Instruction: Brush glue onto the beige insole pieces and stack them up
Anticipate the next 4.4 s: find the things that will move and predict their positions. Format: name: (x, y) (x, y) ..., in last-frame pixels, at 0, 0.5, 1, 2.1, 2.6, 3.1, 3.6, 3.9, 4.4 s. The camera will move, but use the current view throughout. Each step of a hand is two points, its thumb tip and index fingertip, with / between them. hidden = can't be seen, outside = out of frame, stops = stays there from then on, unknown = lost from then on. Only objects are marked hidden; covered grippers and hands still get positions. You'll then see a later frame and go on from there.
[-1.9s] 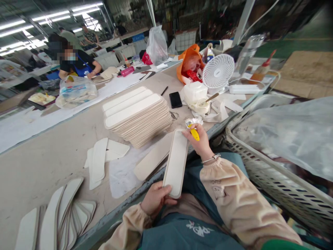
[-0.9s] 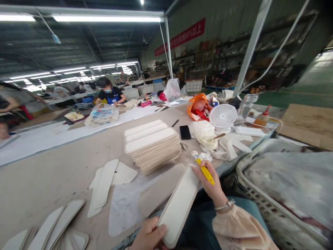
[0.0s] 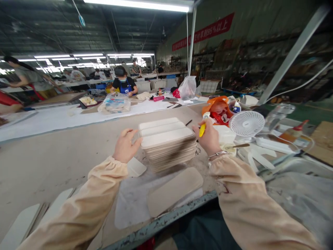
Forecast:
yellow-handled glue brush: (202, 128) (221, 176) (264, 162) (253, 148) (238, 165) (173, 190) (201, 174) (210, 176) (175, 193)
left hand: (141, 139)/(138, 133) (163, 219)/(154, 187) (158, 209)/(155, 186) (156, 207)/(154, 186) (157, 209)/(152, 186) stops
right hand: (194, 127)/(200, 125) (213, 173)/(214, 171) (262, 155)/(253, 156) (250, 143)/(248, 148) (242, 157)/(237, 163) (171, 186)/(168, 190) (196, 171)/(197, 180) (205, 171)/(203, 176) (173, 188)/(171, 194)

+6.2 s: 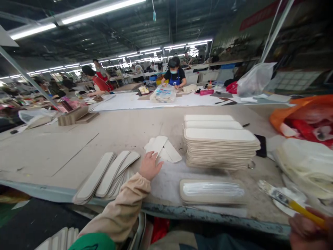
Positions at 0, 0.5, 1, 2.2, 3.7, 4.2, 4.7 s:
yellow-handled glue brush: hidden hidden (302, 217) (267, 198) (261, 197) (269, 199) (316, 217)
beige insole piece: (213, 191) (213, 191) (213, 191) (213, 191) (213, 191) (213, 191) (234, 220)
white insole liner: (156, 147) (154, 148) (178, 181) (222, 189) (217, 190) (221, 192) (260, 233)
left hand: (162, 162)/(157, 155) (154, 157)/(150, 158) (156, 190)/(154, 197) (190, 180)/(192, 177) (185, 184)/(183, 181) (188, 186)/(184, 183) (208, 222)/(205, 215)

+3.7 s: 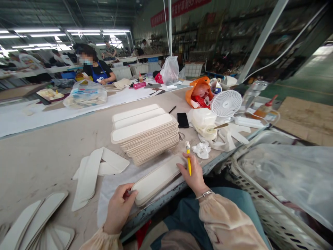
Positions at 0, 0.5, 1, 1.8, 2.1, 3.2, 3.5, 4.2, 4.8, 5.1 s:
yellow-handled glue brush: (189, 160) (193, 159) (209, 157) (213, 161) (210, 161) (205, 162) (206, 162) (207, 159) (203, 154) (195, 133)
beige insole piece: (159, 183) (159, 183) (177, 194) (189, 199) (188, 197) (178, 197) (178, 197) (170, 190) (162, 183) (146, 160)
white insole liner: (158, 179) (160, 178) (178, 194) (190, 199) (189, 197) (179, 198) (178, 197) (170, 191) (161, 183) (146, 160)
left hand: (136, 191)/(134, 187) (137, 191)/(134, 190) (158, 215)/(157, 208) (183, 225)/(179, 222) (181, 226)/(180, 220) (173, 226)/(171, 216) (171, 225)/(169, 215) (154, 220)/(154, 210) (140, 217)/(141, 203) (116, 188)/(120, 170)
right hand: (180, 165)/(185, 157) (183, 164)/(188, 157) (199, 160)/(208, 155) (201, 163)/(210, 157) (199, 161)/(209, 157) (195, 164)/(204, 157) (195, 163)/(206, 157) (195, 162)/(208, 154) (190, 158)/(204, 148) (180, 137)/(195, 127)

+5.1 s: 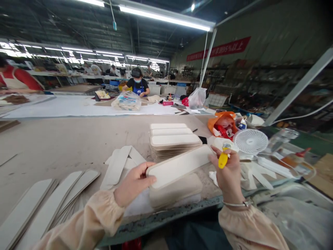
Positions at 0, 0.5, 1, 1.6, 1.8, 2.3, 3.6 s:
yellow-handled glue brush: (224, 158) (207, 131) (226, 175) (171, 187) (174, 186) (209, 179) (214, 181)
beige insole piece: (180, 166) (176, 136) (176, 139) stops
white insole liner: (180, 166) (176, 136) (176, 139) stops
left hand: (157, 179)/(157, 167) (156, 137)/(156, 130) (154, 189)/(151, 170) (159, 206)/(154, 181) stops
right hand: (210, 157)/(224, 153) (198, 134)/(205, 129) (216, 173)/(216, 172) (169, 183)/(167, 188) (173, 182)/(173, 186) (203, 176)/(203, 180) (208, 177)/(208, 180)

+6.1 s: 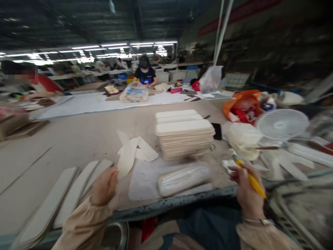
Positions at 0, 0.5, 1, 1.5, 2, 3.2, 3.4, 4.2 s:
yellow-handled glue brush: hidden (236, 175) (228, 170) (220, 169) (218, 171) (206, 179) (217, 173) (230, 173)
white insole liner: (125, 156) (198, 181) (192, 175) (187, 177) (186, 177) (182, 179) (185, 178) (192, 179)
left hand: (117, 173)/(122, 172) (167, 184)/(168, 189) (170, 178)/(171, 178) (166, 178)/(164, 177) (162, 183)/(160, 177) (162, 183)/(160, 178) (162, 183)/(160, 178) (167, 186)/(163, 185)

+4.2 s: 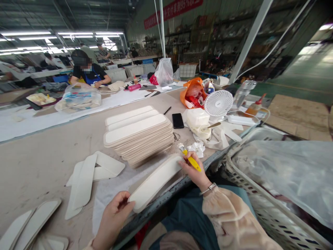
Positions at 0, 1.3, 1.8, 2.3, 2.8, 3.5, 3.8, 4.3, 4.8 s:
yellow-handled glue brush: (190, 159) (196, 158) (196, 156) (196, 158) (196, 156) (195, 158) (193, 158) (173, 110) (183, 121)
beige insole piece: (156, 183) (167, 186) (167, 189) (169, 188) (168, 190) (166, 193) (163, 194) (128, 131) (133, 128)
white insole liner: (156, 183) (167, 186) (167, 189) (169, 188) (168, 190) (166, 193) (163, 194) (128, 131) (133, 128)
left hand: (135, 201)/(131, 201) (155, 213)/(157, 210) (157, 215)/(156, 211) (147, 208)/(156, 206) (157, 217)/(157, 214) (155, 221)/(154, 215) (153, 222)/(152, 218) (96, 145)/(93, 132) (108, 164)/(103, 152)
right hand: (181, 163)/(188, 159) (186, 159)/(194, 155) (186, 159)/(193, 155) (185, 159)/(193, 155) (186, 158)/(194, 155) (184, 159)/(192, 157) (184, 160)/(191, 157) (159, 113)/(169, 108) (171, 123)/(177, 119)

